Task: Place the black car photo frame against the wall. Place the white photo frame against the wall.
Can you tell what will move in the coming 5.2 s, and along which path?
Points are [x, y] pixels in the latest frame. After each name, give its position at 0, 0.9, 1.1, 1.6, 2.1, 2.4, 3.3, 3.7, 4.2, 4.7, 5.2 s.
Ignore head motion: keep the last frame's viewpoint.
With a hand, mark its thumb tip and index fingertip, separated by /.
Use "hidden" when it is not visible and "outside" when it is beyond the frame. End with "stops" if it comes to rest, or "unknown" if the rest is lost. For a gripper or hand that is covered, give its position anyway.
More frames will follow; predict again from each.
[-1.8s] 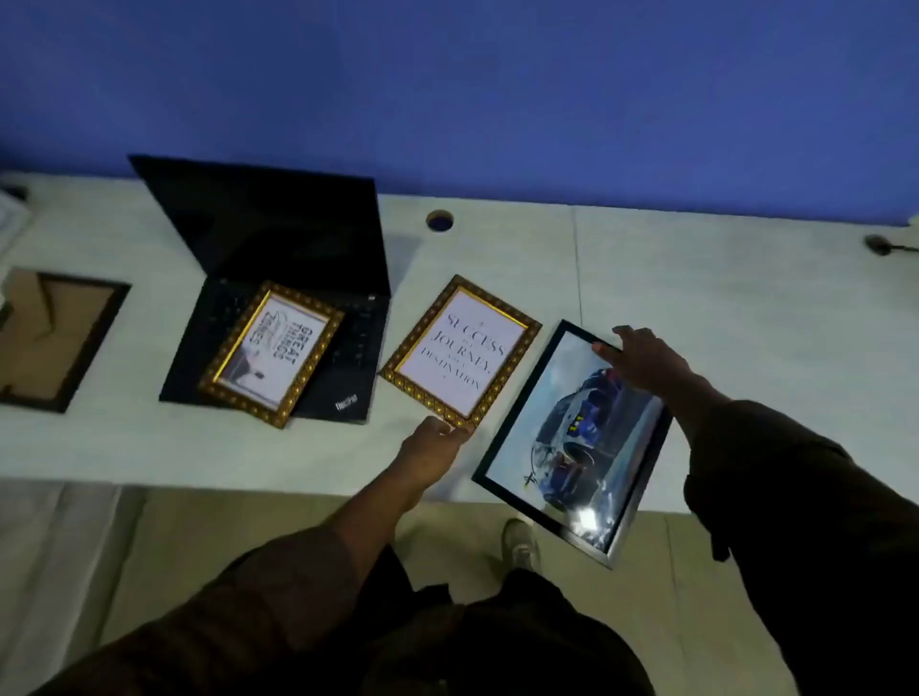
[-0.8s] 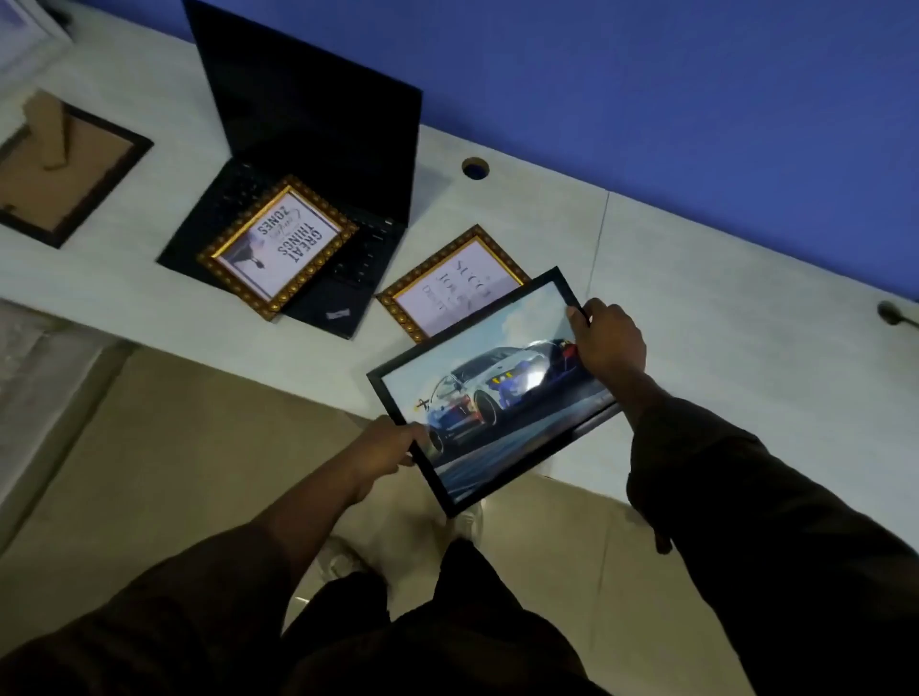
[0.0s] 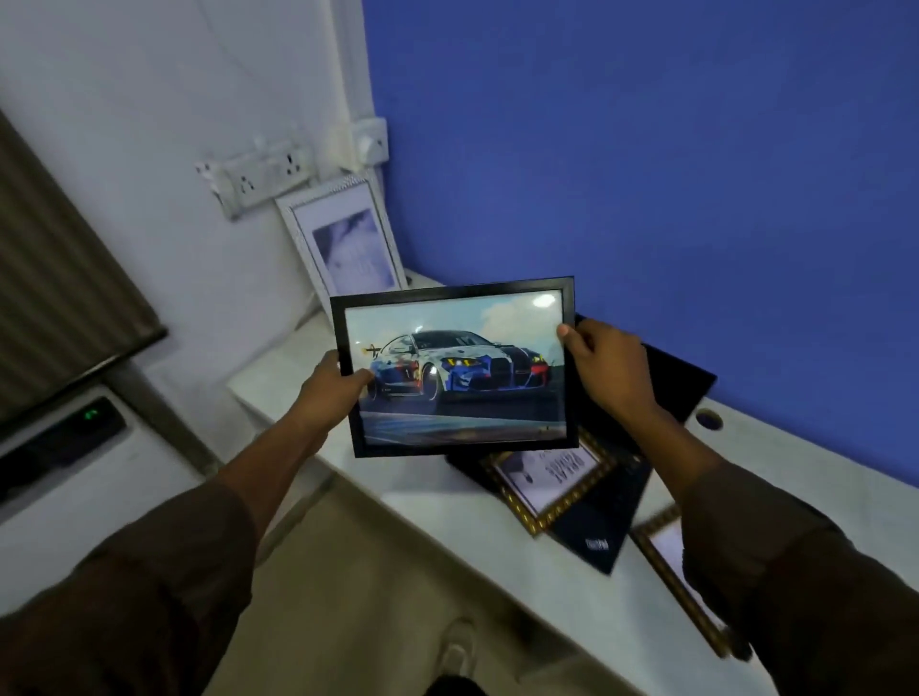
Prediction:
black car photo frame: [455, 369] [476, 252] [485, 266] [501, 290] [503, 287] [500, 273] stops
white patterned 'Small Steps' photo frame: [349, 250] [349, 250] [349, 250] [349, 250] [349, 250] [349, 250] [366, 285] [368, 287] [378, 280] [410, 265] [425, 299]
left hand: [372, 370]/[358, 356] [413, 228]/[414, 221] [430, 235]/[430, 230] [453, 254]/[454, 249] [454, 256]/[445, 253] [432, 263]/[413, 263] [325, 292]/[315, 292] [324, 284]/[323, 291] [323, 270]/[329, 271] [335, 229]/[342, 243] [405, 234]/[382, 244]
right hand: [565, 326]/[588, 361] [538, 223]/[544, 251] [540, 247]/[542, 262] [536, 271]/[548, 289] [539, 269]/[560, 285] [506, 263]/[533, 256] [385, 238]/[399, 231] [381, 226]/[388, 224] [402, 227]/[409, 227] [449, 256]/[454, 257] [480, 201]/[491, 201]

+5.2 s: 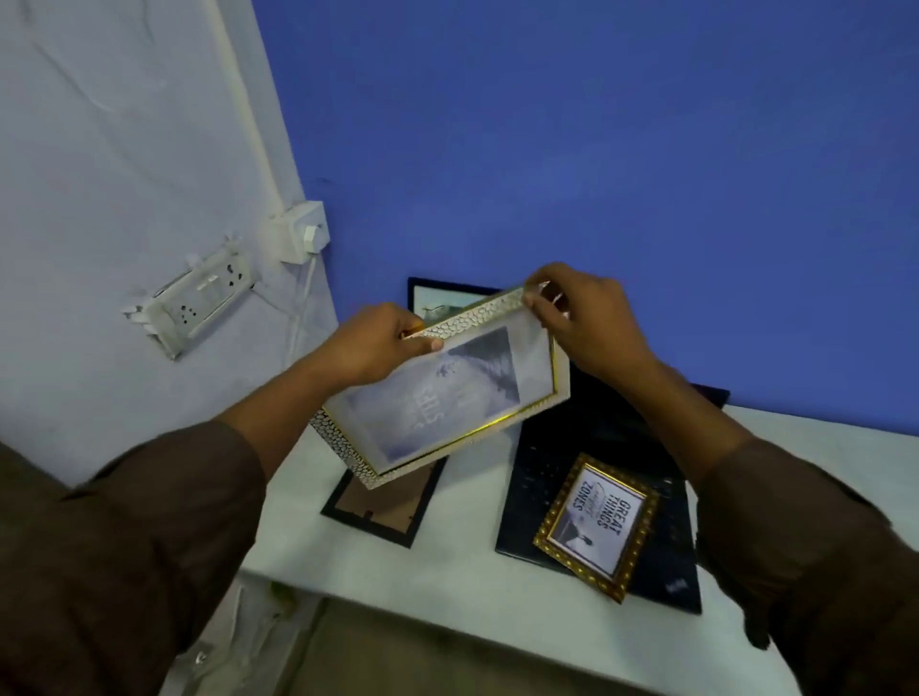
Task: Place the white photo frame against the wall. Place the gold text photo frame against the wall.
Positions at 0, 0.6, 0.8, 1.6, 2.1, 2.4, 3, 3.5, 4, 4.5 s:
white patterned 'Small Steps' photo frame: [442, 387] [583, 448] [674, 440] [901, 312] [840, 326] [794, 354] [753, 384] stops
gold 'Success is a Journey' photo frame: [773, 546] [773, 546] [773, 546] [773, 546] [773, 546] [773, 546] [773, 546] [773, 546] [788, 564] [824, 570]
left hand: [442, 340]/[418, 357] [630, 396]/[602, 398] [704, 359]/[699, 351] [872, 368]/[839, 363] [815, 346]/[806, 327] [800, 364]/[779, 341] [787, 391]/[751, 365] [787, 454]/[722, 447] [765, 518]/[717, 534] [764, 546]/[774, 546]
right hand: [530, 295]/[533, 289] [662, 400]/[673, 397] [786, 392]/[796, 395] outside outside outside [884, 396]/[882, 404] [885, 477]/[881, 476] [866, 572]/[858, 575] [878, 560]/[871, 571]

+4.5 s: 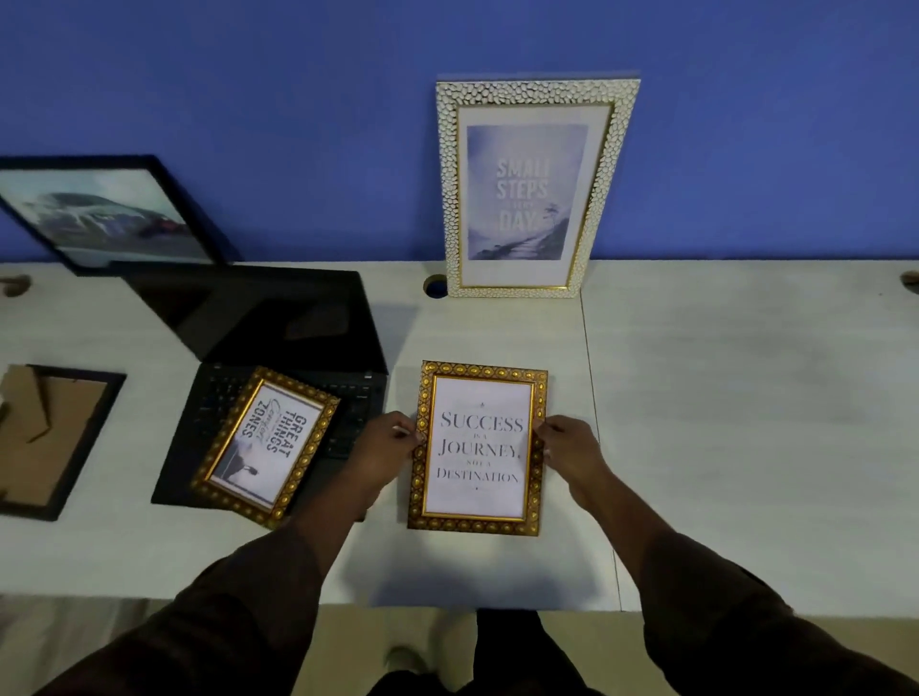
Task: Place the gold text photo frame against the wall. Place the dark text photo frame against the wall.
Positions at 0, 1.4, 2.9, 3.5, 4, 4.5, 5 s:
gold 'Success is a Journey' photo frame: [480, 448] outside outside outside stops
dark 'Stay Focused' photo frame: [43, 439] [43, 439] [43, 439] [43, 439] [61, 441] [52, 445] outside
left hand: [417, 439]/[418, 441] outside outside outside outside outside outside
right hand: [538, 424]/[528, 437] outside outside outside [61, 392]/[107, 373] [77, 409]/[93, 374] [6, 365]/[13, 365]

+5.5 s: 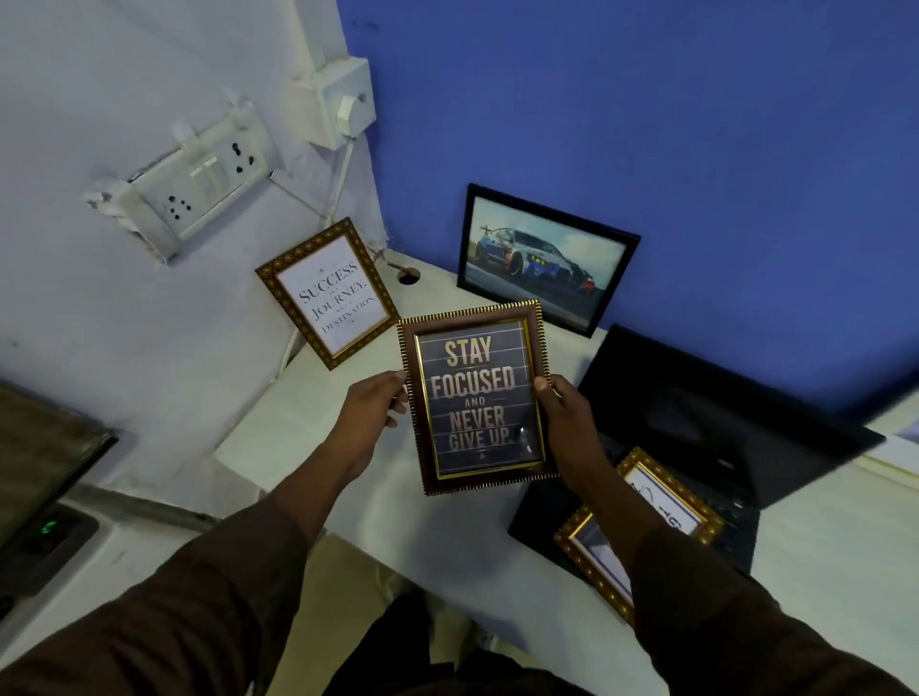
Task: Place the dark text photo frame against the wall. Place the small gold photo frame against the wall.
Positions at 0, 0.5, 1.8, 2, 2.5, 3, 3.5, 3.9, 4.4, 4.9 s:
dark 'Stay Focused' photo frame: [477, 397] [500, 428] outside outside outside outside outside outside stops
left hand: [399, 371]/[413, 393] [427, 398]/[474, 411] [894, 512]/outside outside outside outside [897, 526]/[884, 555] [711, 483]/[711, 508] [611, 471]/[605, 486] [590, 455]/[586, 449]
right hand: [541, 381]/[524, 389] [590, 428]/[566, 432] outside outside outside outside outside [811, 602]/[797, 617] [670, 578]/[668, 567] [717, 537]/[698, 526]

